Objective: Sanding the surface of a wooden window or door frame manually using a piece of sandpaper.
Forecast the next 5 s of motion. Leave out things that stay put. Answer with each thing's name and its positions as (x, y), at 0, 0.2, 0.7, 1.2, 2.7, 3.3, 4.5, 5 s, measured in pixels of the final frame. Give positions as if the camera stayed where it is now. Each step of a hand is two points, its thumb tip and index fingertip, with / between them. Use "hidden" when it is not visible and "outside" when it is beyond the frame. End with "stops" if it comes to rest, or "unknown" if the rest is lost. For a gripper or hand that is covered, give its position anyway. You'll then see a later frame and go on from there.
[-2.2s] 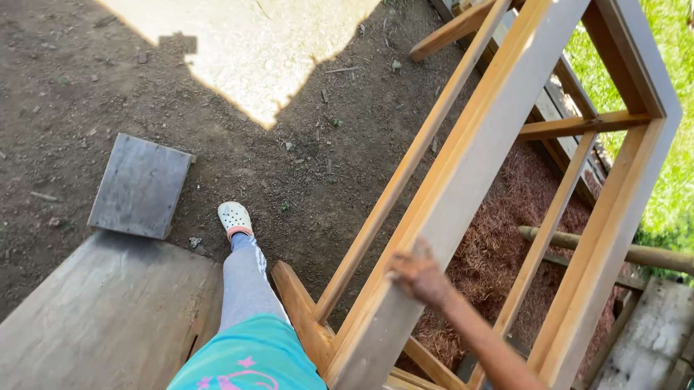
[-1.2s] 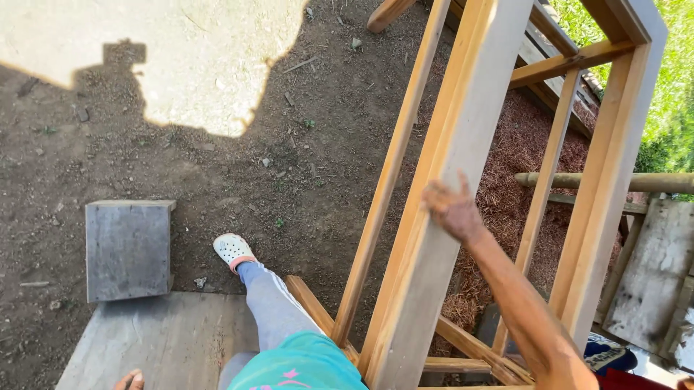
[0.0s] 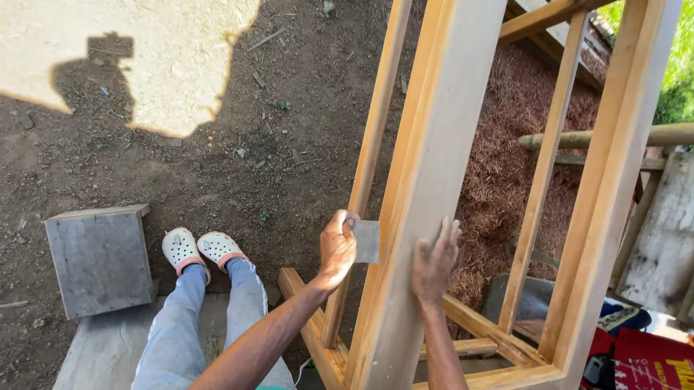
small gray piece of sandpaper: (367, 241) (382, 250) (380, 254) (379, 261) (390, 218) (396, 210) (394, 212) (406, 211)
left hand: (353, 220)/(357, 218) (368, 227)/(370, 226) (376, 230)/(376, 228) (386, 257)/(380, 246) (399, 214)/(391, 205) (405, 202)/(397, 194) (400, 224)/(397, 201) (413, 228)/(398, 195)
right hand: (425, 241)/(450, 219) (414, 235)/(448, 216) (412, 233)/(447, 216) (412, 233)/(446, 215) (414, 233)/(445, 216) (416, 232)/(448, 214) (415, 234)/(448, 216) (421, 235)/(446, 217)

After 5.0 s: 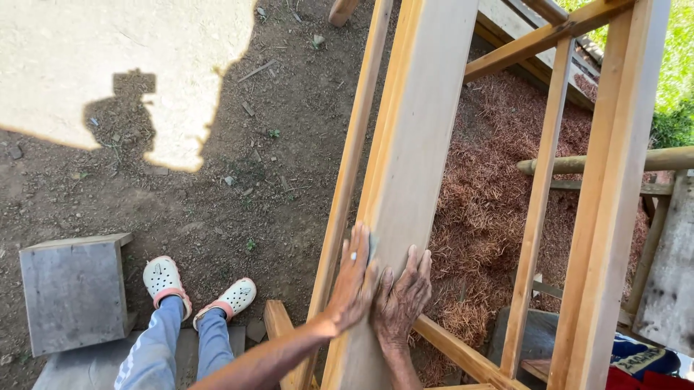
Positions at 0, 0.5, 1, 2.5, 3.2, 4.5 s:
small gray piece of sandpaper: (369, 245) (356, 270) (362, 241) (362, 256) (392, 147) (407, 42)
left hand: (374, 264)/(362, 227) (375, 283)/(358, 237) (378, 265)/(361, 222) (381, 281)/(360, 233) (415, 164)/(385, 132) (430, 64)/(402, 40)
right hand: (389, 271)/(417, 250) (389, 269)/(417, 249) (388, 271)/(416, 250) (394, 272)/(416, 250) (401, 247)/(424, 229) (439, 130)/(441, 145)

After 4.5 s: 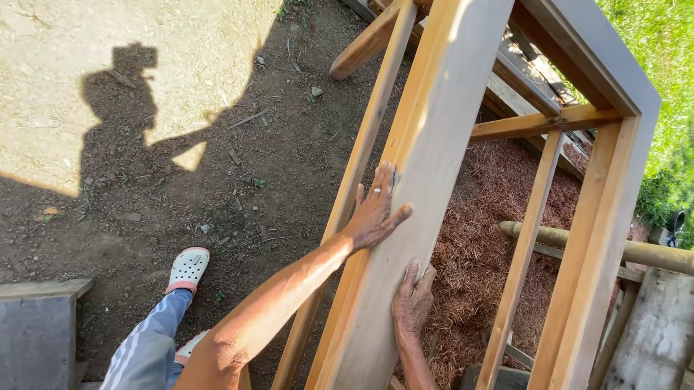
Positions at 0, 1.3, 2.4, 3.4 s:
small gray piece of sandpaper: (391, 180) (363, 279) (366, 297) (369, 270)
left hand: (410, 214)/(388, 169) (381, 311)/(363, 250) (379, 337)/(363, 273) (386, 304)/(363, 247)

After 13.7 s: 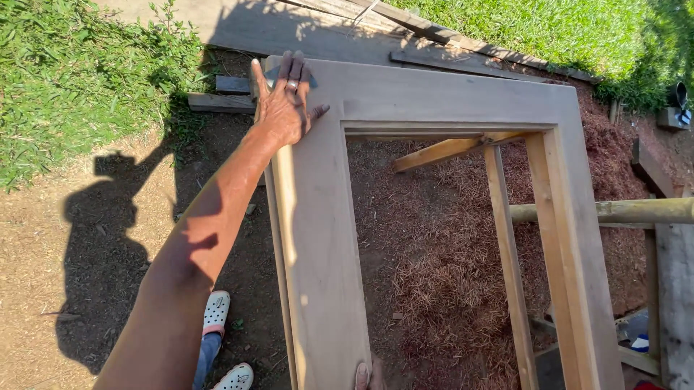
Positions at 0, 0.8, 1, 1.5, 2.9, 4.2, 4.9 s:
small gray piece of sandpaper: (291, 76) (311, 185) (296, 98) (327, 273) (306, 132) (327, 329) outside
left hand: (323, 111)/(303, 68) (332, 214)/(326, 168) (306, 130)/(303, 88) (346, 323)/(348, 264) (321, 162)/(321, 119) (332, 372)/(351, 325) outside
right hand: (366, 383)/(369, 366) (367, 355)/(367, 342) (366, 360)/(368, 347) (370, 361)/(369, 347) (353, 359)/(347, 351) outside outside

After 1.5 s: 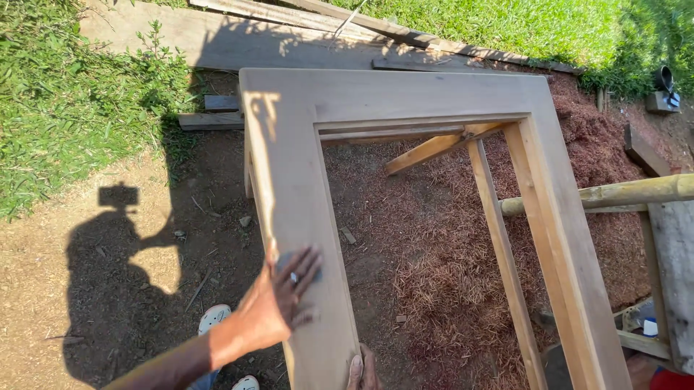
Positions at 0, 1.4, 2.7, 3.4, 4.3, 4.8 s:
small gray piece of sandpaper: (300, 268) (273, 136) (306, 324) outside outside outside
left hand: (322, 316)/(320, 258) (290, 164)/(287, 123) (313, 366)/(329, 318) outside outside outside
right hand: (360, 358)/(361, 345) (349, 361)/(345, 354) outside outside outside outside

